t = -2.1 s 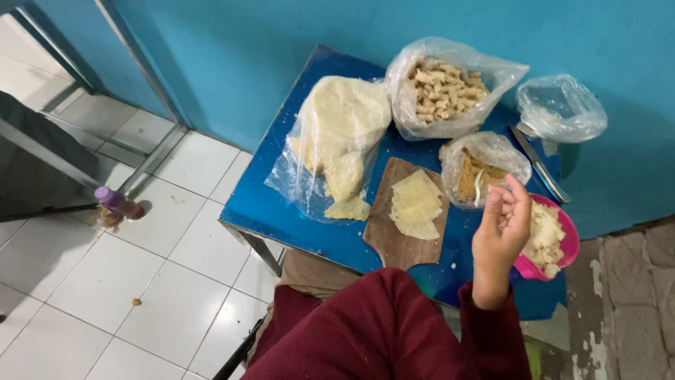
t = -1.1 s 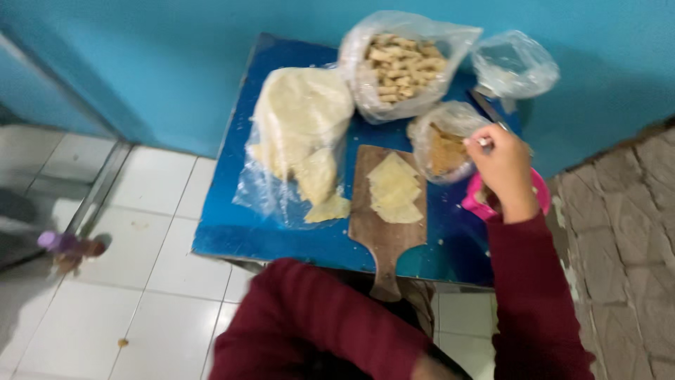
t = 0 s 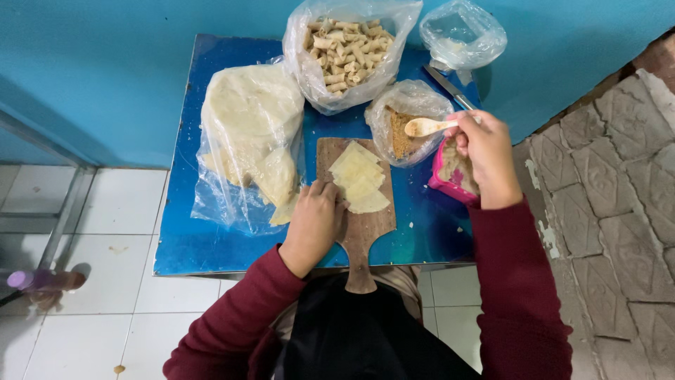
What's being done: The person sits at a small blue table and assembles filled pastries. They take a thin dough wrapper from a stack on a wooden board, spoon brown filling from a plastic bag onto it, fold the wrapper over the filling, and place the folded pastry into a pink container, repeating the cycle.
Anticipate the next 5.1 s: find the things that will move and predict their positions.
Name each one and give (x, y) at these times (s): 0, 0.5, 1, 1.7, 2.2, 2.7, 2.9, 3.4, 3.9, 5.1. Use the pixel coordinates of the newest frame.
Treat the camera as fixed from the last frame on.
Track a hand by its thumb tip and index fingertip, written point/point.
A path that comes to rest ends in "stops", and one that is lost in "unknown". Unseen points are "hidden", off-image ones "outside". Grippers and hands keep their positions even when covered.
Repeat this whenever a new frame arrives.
small white plastic spoon: (428, 127) (387, 188) (406, 156) (431, 125) (430, 127) (387, 189) (376, 197) (410, 135) stops
thin pale dough wrapper: (364, 196) (364, 196) (364, 196) (364, 196) (364, 196) (364, 196) (364, 196) (364, 196) (364, 203) (366, 214)
left hand: (345, 205)/(337, 198) (345, 202)/(339, 197) (349, 201)/(344, 194) (348, 203)/(344, 197) (348, 202)/(343, 198) (348, 202)/(343, 197) (348, 201)/(343, 197) (348, 203)/(344, 194) (349, 210)/(348, 194) (359, 227)/(363, 217)
right hand: (460, 116)/(450, 119) (408, 185)/(401, 182) (420, 176)/(416, 169) (453, 114)/(446, 115) (454, 120)/(446, 120) (414, 185)/(406, 183) (396, 212)/(391, 202) (402, 172)/(406, 150) (380, 204)/(387, 198) (382, 217)/(379, 200)

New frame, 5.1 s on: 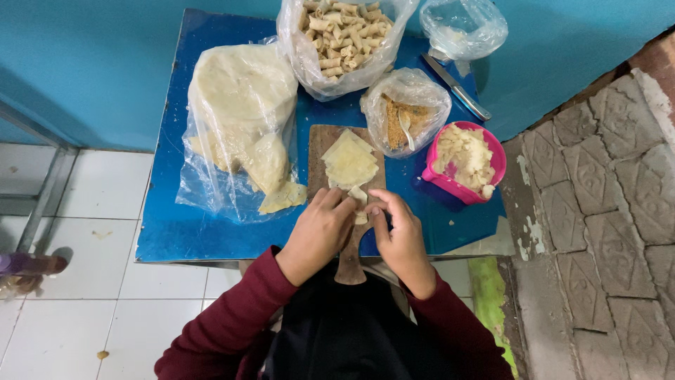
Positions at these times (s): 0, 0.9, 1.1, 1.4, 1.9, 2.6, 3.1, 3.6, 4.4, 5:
thin pale dough wrapper: (359, 205) (361, 203) (359, 203) (358, 204) (356, 198) (353, 194) (349, 184) (360, 182) hidden hidden
left hand: (351, 217)/(356, 207) (354, 207)/(348, 201) (349, 204)/(349, 196) (349, 211)/(350, 203) (347, 198)/(349, 194) (348, 196)/(345, 190) (334, 188)/(341, 178) (349, 196)/(350, 173) (331, 137)/(326, 125) (344, 175)/(327, 156)
right hand: (375, 208)/(372, 191) (366, 207)/(370, 205) (365, 205)/(370, 199) (364, 211)/(362, 203) (362, 199)/(364, 194) (362, 195)/(363, 190) (365, 193)/(353, 181) (369, 188)/(373, 160) (401, 170)/(404, 153) (407, 120)/(412, 113)

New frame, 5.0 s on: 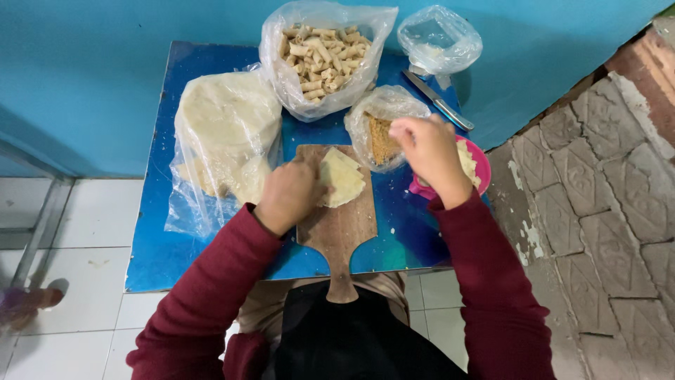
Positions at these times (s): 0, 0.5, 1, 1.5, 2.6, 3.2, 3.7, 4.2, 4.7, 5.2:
small white plastic spoon: (398, 136) (403, 131) (407, 131) (392, 150) (403, 128) (392, 132) stops
left hand: (333, 192)/(316, 175) (340, 204)/(341, 197) (327, 192)/(327, 186) (323, 200)/(310, 195) (335, 184)/(336, 176) (338, 190)/(341, 167) (338, 192)/(340, 169) (338, 192)/(338, 183) (345, 202)/(334, 191) (338, 187)/(327, 181)
right hand: (392, 135)/(395, 128) (414, 123)/(414, 124) (428, 122)/(422, 123) (419, 141)/(412, 142) (410, 152)/(404, 135) (359, 189)/(364, 186) (358, 188)/(362, 186) (353, 190)/(350, 183) (349, 192)/(350, 187) (345, 185)/(352, 179)

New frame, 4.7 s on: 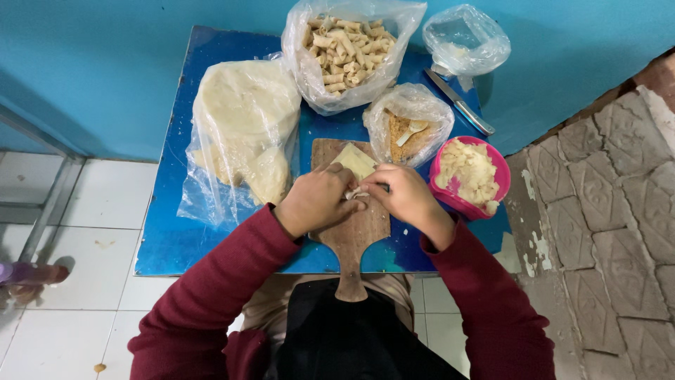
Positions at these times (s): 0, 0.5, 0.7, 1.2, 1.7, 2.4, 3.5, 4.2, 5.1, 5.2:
thin pale dough wrapper: (356, 191) (354, 185) (353, 184) (353, 182) (350, 180) (351, 176) (364, 144) (368, 209) (369, 218) (367, 217)
left hand: (358, 200)/(348, 188) (352, 183)/(342, 177) (349, 182)/(342, 177) (344, 180)/(340, 178) (350, 182)/(343, 175) (342, 176)/(340, 169) (342, 176)/(338, 150) (368, 219)/(362, 193) (361, 219)/(363, 199) (361, 219)/(362, 197)
right hand: (363, 190)/(364, 184) (360, 182)/(367, 177) (361, 182)/(363, 178) (360, 179)/(360, 178) (357, 179)/(358, 177) (356, 175)/(356, 172) (373, 147)/(370, 129) (431, 196)/(444, 181) (410, 209)/(423, 190) (403, 228)/(403, 205)

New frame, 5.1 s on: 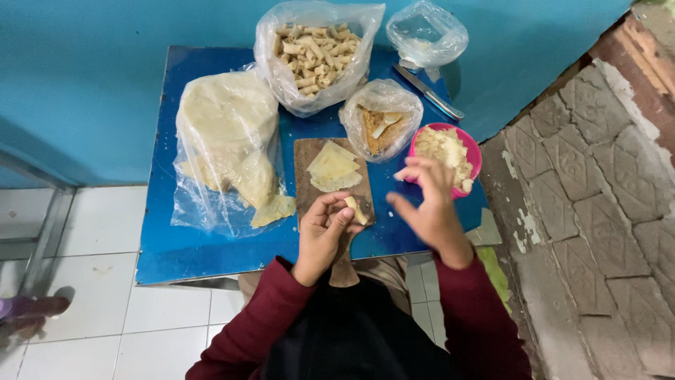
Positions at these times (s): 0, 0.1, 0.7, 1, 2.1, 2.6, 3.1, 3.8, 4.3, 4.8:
left hand: (348, 211)/(348, 192) (347, 212)/(347, 191) (344, 207)/(342, 183) (345, 208)/(343, 185) (344, 209)/(337, 183) (348, 212)/(345, 194) (347, 212)/(344, 189) (351, 219)/(355, 198) (346, 216)/(353, 201) (348, 217)/(353, 205)
right hand: (392, 197)/(402, 176) (386, 215)/(383, 192) (396, 220)/(355, 205) (404, 218)/(363, 211) (398, 212)/(360, 205) (394, 215)/(360, 208) (391, 213)/(362, 213) (424, 180)/(426, 163) (414, 187)/(416, 173) (409, 185)/(420, 174)

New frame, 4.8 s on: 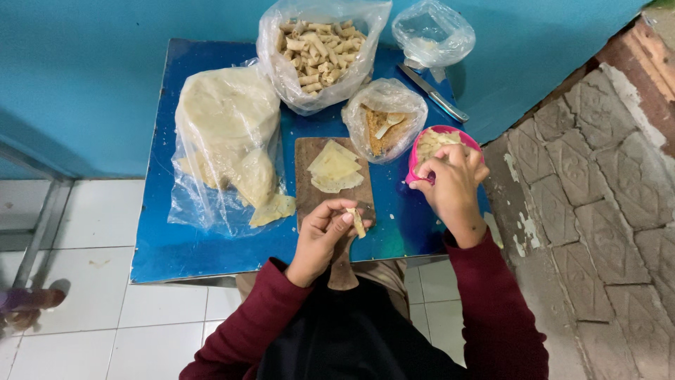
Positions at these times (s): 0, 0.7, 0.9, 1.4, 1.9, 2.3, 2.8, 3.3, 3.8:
left hand: (348, 218)/(354, 206) (345, 215)/(348, 203) (346, 214)/(349, 201) (345, 214)/(347, 200) (343, 214)/(347, 195) (342, 212)/(342, 190) stops
right hand: (411, 187)/(423, 176) (410, 183)/(416, 176) (410, 182)/(418, 177) (383, 227)/(368, 212) (383, 214)/(351, 209) (397, 199)/(362, 203) (392, 213)/(352, 217) (396, 212)/(360, 216) (397, 217)/(356, 224)

